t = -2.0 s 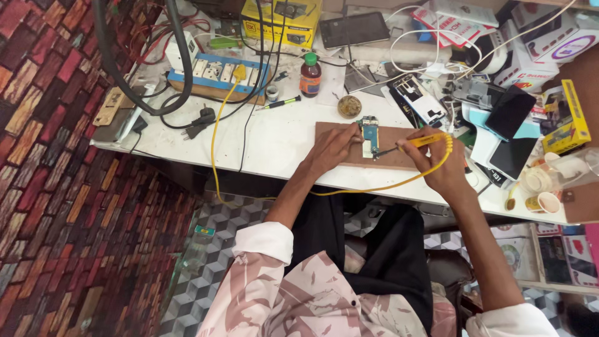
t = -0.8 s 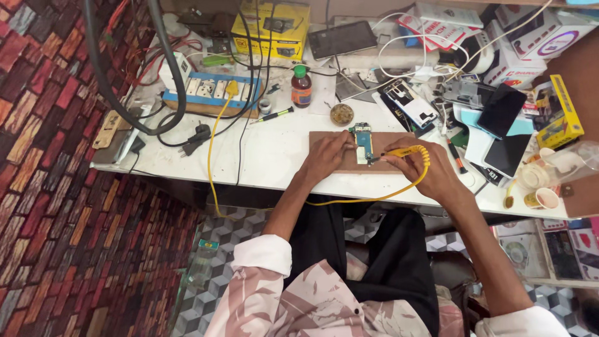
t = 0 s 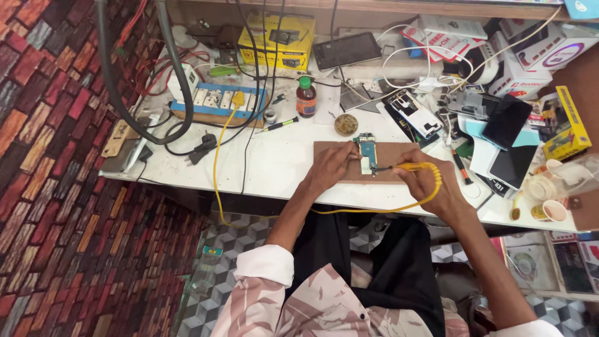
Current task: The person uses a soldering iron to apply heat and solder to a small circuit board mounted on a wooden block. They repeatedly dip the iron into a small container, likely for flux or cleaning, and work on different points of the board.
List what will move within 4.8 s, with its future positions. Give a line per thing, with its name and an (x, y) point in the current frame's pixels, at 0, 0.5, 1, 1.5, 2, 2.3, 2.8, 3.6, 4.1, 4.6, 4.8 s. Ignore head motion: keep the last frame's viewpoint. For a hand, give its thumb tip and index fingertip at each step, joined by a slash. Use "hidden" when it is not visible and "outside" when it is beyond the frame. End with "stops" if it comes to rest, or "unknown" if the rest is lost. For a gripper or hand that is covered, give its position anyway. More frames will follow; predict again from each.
yellow soldering iron: (404, 167) (458, 165) (438, 177) (428, 180) (428, 183) (444, 168) (438, 138) (391, 124) (387, 125) stops
small blue-green circuit board: (367, 154) (369, 156) (368, 155) (368, 155) (369, 154) (362, 157) (364, 162) (363, 170) stops
left hand: (345, 161)/(355, 149) (346, 162)/(355, 154) (360, 165)/(363, 162) (358, 156)/(357, 155) (357, 154)/(358, 154) (351, 155)/(351, 156) (349, 166)/(360, 146) (329, 162)/(331, 157) (333, 156)/(331, 156) (348, 159)/(347, 160) (358, 166)/(355, 162)
right hand: (396, 171)/(404, 165) (485, 164)/(468, 166) (462, 174)/(447, 178) (451, 171)/(435, 176) (450, 175)/(437, 182) (467, 167)/(452, 169) (462, 134)/(447, 138) (400, 118)/(400, 121) (397, 119)/(396, 125) stops

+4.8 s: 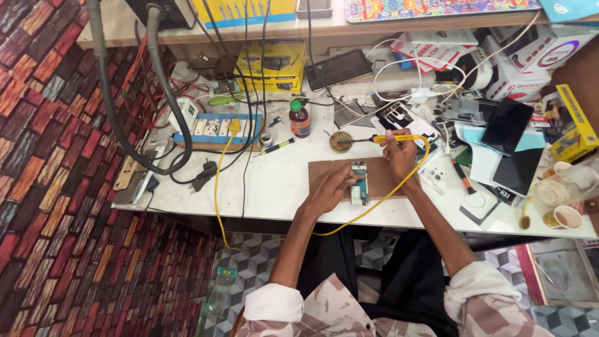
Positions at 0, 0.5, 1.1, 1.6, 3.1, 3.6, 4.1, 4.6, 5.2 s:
yellow soldering iron: (380, 139) (380, 140) (380, 143) (379, 142) (440, 168) (434, 189) (429, 190) (430, 190) (425, 190)
left hand: (354, 181)/(351, 177) (348, 177)/(351, 168) (336, 183)/(343, 177) (336, 180)/(343, 175) (338, 182)/(347, 176) (349, 170)/(353, 166) (349, 173)/(351, 171) (345, 166)/(347, 163) (356, 175)/(358, 173)
right hand: (389, 132)/(389, 137) (388, 133)/(389, 138) (389, 135)/(387, 138) (390, 135)/(387, 140) (465, 172)/(449, 161) (464, 189)/(440, 186) (452, 182)/(434, 187) (457, 183)/(435, 189) (450, 182)/(429, 188)

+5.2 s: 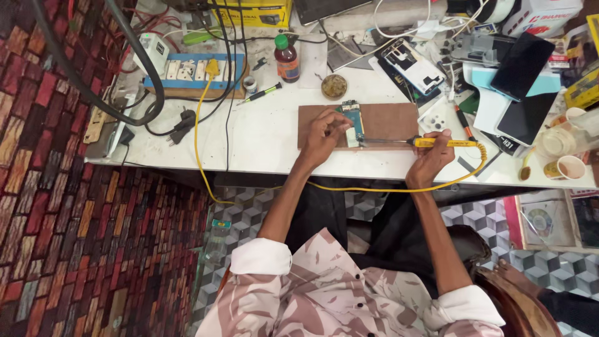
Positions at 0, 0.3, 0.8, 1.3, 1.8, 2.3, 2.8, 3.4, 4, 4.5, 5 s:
yellow soldering iron: (421, 142) (421, 141) (425, 140) (427, 140) (428, 140) (419, 136) (406, 151) (411, 155) (430, 150) stops
left hand: (348, 127)/(350, 126) (342, 122)/(343, 120) (341, 120)/(339, 118) (338, 121)/(336, 120) (338, 122)/(337, 120) (338, 123)/(339, 121) (338, 123)/(336, 120) (338, 121)/(337, 118) (336, 118)/(336, 117) stops
right hand: (450, 133)/(426, 140) (449, 131)/(429, 137) (453, 132)/(434, 138) (456, 130)/(436, 137) (451, 129)/(433, 139) (443, 124)/(427, 136) (419, 139)/(411, 147) (426, 149)/(419, 151) (459, 147)/(438, 149) (455, 144)/(433, 148) (453, 144)/(433, 149)

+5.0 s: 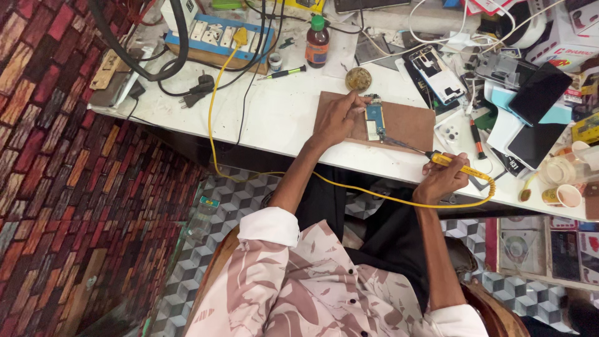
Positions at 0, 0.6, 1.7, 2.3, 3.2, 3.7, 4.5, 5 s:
yellow soldering iron: (439, 159) (438, 157) (438, 156) (463, 156) (451, 162) (449, 163) (458, 160) (449, 158)
small blue-green circuit board: (374, 120) (373, 120) (375, 122) (376, 127) (371, 132) (370, 128) (379, 126) (381, 125)
left hand: (359, 107)/(359, 107) (356, 108)/(356, 107) (360, 110)/(364, 105) (358, 114)/(359, 115) (358, 113)/(356, 114) (338, 115)/(350, 95) (360, 115)/(368, 110) (360, 120)/(370, 112)
right hand: (467, 155)/(446, 158) (465, 152)/(445, 155) (450, 150)/(440, 154) (492, 156)/(471, 155) (474, 165)/(467, 156) (475, 159)/(455, 160) (480, 158)/(461, 160) (471, 152)/(452, 160)

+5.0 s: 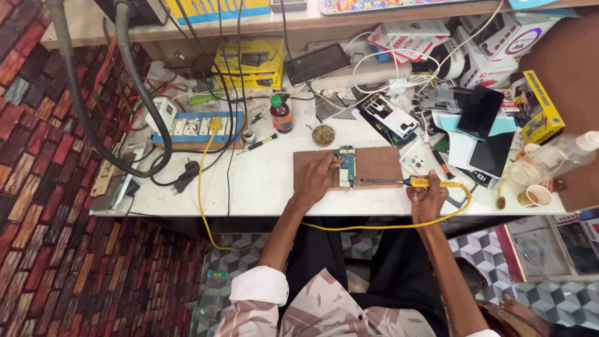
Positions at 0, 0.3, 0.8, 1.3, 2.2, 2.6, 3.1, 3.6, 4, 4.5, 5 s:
yellow soldering iron: (417, 182) (413, 185) (407, 177) (406, 180) (402, 176) (391, 176) (398, 176) (433, 176) (435, 180) (443, 182) (445, 184)
small blue-green circuit board: (346, 168) (347, 167) (348, 167) (347, 168) (347, 167) (346, 168) (347, 168) (346, 171) (358, 165) (355, 156) (354, 159)
left hand: (328, 168)/(335, 159) (329, 169)/(338, 160) (332, 164)/(337, 156) (333, 161)/(334, 158) (335, 158)/(332, 158) (334, 158)/(332, 159) (335, 160)/(333, 161) (325, 161)/(323, 161) (347, 151)/(349, 150) (349, 182)/(364, 159) (341, 158)/(347, 141)
right hand: (434, 172)/(420, 182) (428, 170)/(416, 184) (424, 165)/(414, 179) (425, 167)/(411, 179) (420, 161)/(408, 176) (401, 161)/(400, 174) (413, 160)/(403, 173) (454, 170)/(442, 173) (453, 175)/(441, 179) (458, 179)/(448, 184) (460, 181)/(447, 185)

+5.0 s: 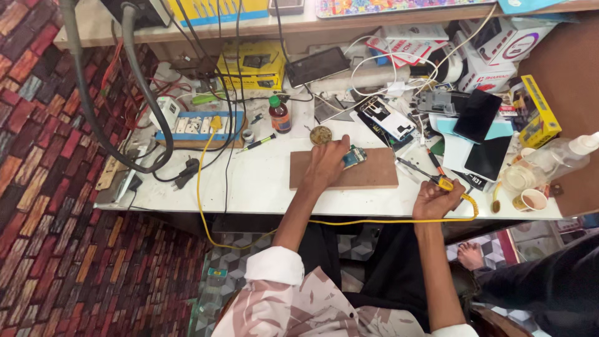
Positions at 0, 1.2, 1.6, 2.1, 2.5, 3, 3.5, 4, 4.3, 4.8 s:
yellow soldering iron: (444, 183) (434, 178) (436, 181) (436, 182) (435, 186) (436, 185) (433, 185) (420, 181) (410, 174) (404, 172)
small blue-green circuit board: (352, 157) (351, 161) (357, 163) (354, 165) (364, 164) (360, 165) stops
left hand: (339, 157)/(345, 139) (332, 156)/(337, 154) (344, 156)/(351, 147) (333, 160)/(334, 160) (354, 175)/(366, 161) (336, 173)/(356, 156) (339, 164)/(352, 153) (326, 165)/(328, 163) (328, 164)/(329, 163) (338, 169)/(338, 166)
right hand: (459, 180)/(446, 184) (451, 172)/(439, 178) (453, 177)/(440, 183) (453, 178)/(440, 182) (452, 183)/(438, 176) (453, 182)/(441, 186) (448, 181)/(435, 178) (440, 175)/(427, 184) (431, 164)/(417, 173) (428, 165)/(410, 173)

